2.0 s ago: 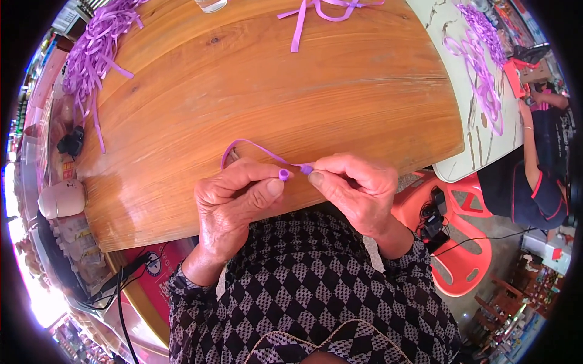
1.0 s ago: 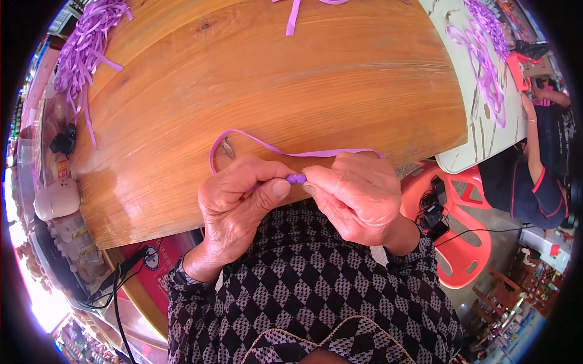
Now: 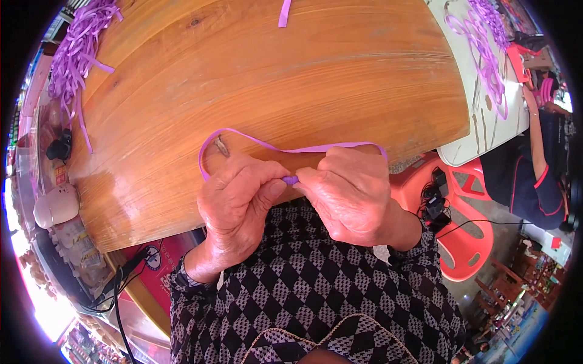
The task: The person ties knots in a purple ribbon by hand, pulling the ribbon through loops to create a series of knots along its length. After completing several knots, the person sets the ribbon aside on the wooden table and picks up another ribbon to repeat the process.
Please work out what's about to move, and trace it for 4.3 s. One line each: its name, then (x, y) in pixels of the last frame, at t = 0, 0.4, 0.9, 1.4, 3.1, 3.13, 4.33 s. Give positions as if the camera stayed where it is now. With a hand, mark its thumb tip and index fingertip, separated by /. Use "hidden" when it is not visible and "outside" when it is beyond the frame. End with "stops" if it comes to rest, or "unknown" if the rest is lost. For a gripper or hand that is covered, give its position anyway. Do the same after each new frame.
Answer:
purple ribbon with clasp beads: (288, 151) (289, 150) (288, 153) (293, 151) (496, 60) (507, 75) hidden
left hand: (286, 181)/(283, 172) (289, 187)/(284, 177) (289, 186)/(285, 176) (294, 202)/(294, 190) (271, 24)/(290, 7) (277, 12)/outside (208, 129)/(220, 121)
right hand: (308, 186)/(307, 178) (305, 189)/(308, 181) (294, 193)/(304, 173) (311, 204)/(313, 194) (481, 27)/(482, 17) (460, 22)/(459, 11) (355, 95)/(361, 90)

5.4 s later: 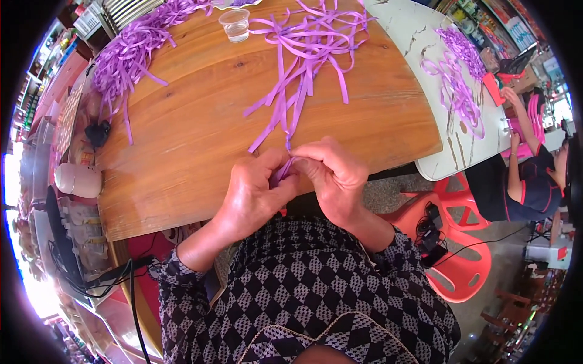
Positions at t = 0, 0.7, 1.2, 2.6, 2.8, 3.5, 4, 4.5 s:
purple ribbon with clasp beads: (286, 164) (294, 183) (306, 187) (305, 163) (298, 159) (312, 148) (312, 149) (310, 142)
left hand: (295, 178)/(295, 168) (286, 183)/(286, 179) (308, 183)/(308, 185) (292, 146)/(295, 136) (269, 141)/(270, 126) (313, 161)/(315, 148) (316, 154)/(315, 151) (315, 150)/(314, 149)
right hand: (296, 165)/(297, 156) (305, 180)/(302, 159) (318, 188)/(318, 177) (334, 165)/(340, 161) (327, 165)/(332, 163) (334, 149)/(338, 145) (329, 149)/(333, 145) (329, 154)/(335, 135)

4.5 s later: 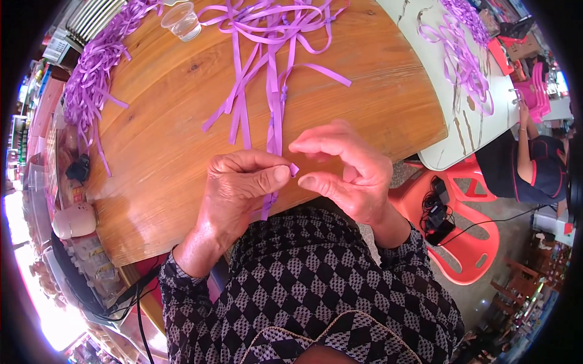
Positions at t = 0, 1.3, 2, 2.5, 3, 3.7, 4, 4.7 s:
purple ribbon with clasp beads: (278, 159) (276, 184) (278, 173) (279, 173) (282, 175) stops
left hand: (284, 171)/(285, 166) (263, 190)/(265, 189) (272, 175)/(273, 175) (275, 186)/(272, 178) (279, 187)/(274, 178) (276, 185)/(275, 178) (283, 191)/(279, 180) (282, 189)/(279, 185)
right hand: (300, 178)/(303, 154) (297, 181)/(300, 173) (291, 179)/(291, 161) (291, 172)/(291, 167) (301, 171)/(300, 171) (297, 175)/(296, 174) (304, 176)/(302, 178) (290, 182)/(290, 161)

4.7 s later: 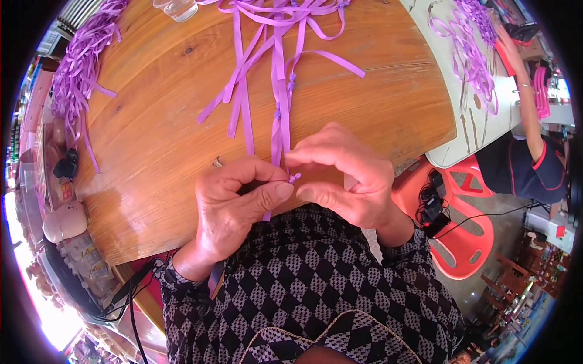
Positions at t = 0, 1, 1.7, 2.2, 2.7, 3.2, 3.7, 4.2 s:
purple ribbon with clasp beads: (291, 177) (282, 189) (260, 214) (223, 134) (144, 183) (149, 167) (163, 172) (162, 173)
left hand: (289, 188)/(286, 183) (280, 193)/(275, 198) (195, 238)/(211, 237) (62, 192)/(66, 189) (266, 169)/(255, 116) (223, 160)/(238, 149) (267, 195)/(263, 178) (244, 174)/(239, 164)
right hand: (299, 181)/(300, 158) (291, 203)/(297, 191) (255, 228)/(247, 192) (307, 115)/(302, 107) (278, 157)/(270, 156) (286, 185)/(278, 174) (272, 170)/(271, 160) (257, 185)/(256, 156)

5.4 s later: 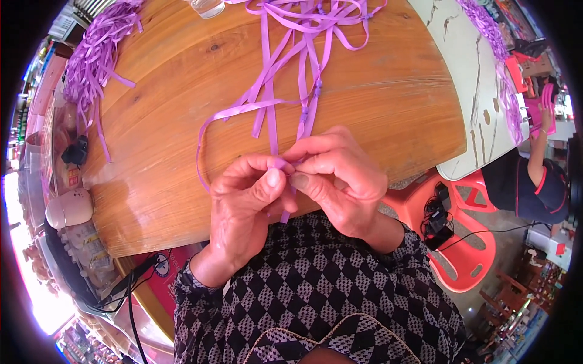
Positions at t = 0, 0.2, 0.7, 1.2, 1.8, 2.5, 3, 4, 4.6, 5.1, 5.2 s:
purple ribbon with clasp beads: (199, 164) (198, 163) (189, 168) (189, 174) (189, 170) (191, 163) (190, 170) (188, 177) (213, 233) (194, 218) (204, 206)
left hand: (273, 171)/(282, 167) (275, 181)/(286, 170) (225, 178)/(216, 160) (285, 187)/(285, 177) (286, 183)/(289, 175) (281, 193)/(278, 193) (265, 206)/(260, 202) (286, 200)/(285, 205) (211, 186)/(213, 172) (194, 213)/(191, 197) (208, 212)/(198, 202)
right hand: (294, 179)/(301, 170) (294, 186)/(304, 181) (298, 176)/(307, 179) (302, 176)/(309, 169) (305, 183)/(306, 157) (310, 186)/(317, 177) (311, 193)/(313, 188) (295, 210)/(303, 199) (349, 153)/(340, 152) (282, 183)/(265, 176) (241, 220)/(224, 199)

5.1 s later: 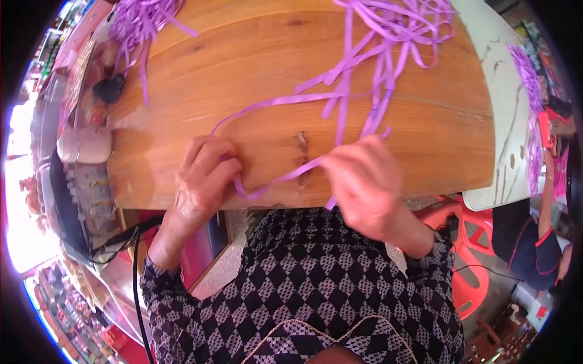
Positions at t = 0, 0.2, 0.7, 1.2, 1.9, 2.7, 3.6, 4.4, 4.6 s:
purple ribbon with clasp beads: (237, 182) (251, 172) (300, 172) (315, 170) (352, 146) (354, 119) (352, 121) (358, 122) (358, 121)
left hand: (231, 179)/(237, 161) (249, 181)/(244, 167) (307, 195)/(304, 151) (282, 172)/(283, 163) (149, 150)/(150, 158) (148, 115)/(155, 103) (341, 175)/(345, 163) (344, 184)/(346, 168) (342, 183)/(341, 167)
right hand: (339, 169)/(329, 156) (286, 196)/(282, 169) (307, 190)/(318, 179) (370, 176)/(374, 165) (507, 157)/(508, 153) (499, 141)/(491, 131) (360, 177)/(365, 162) (357, 182)/(364, 171) (358, 181)/(363, 171)

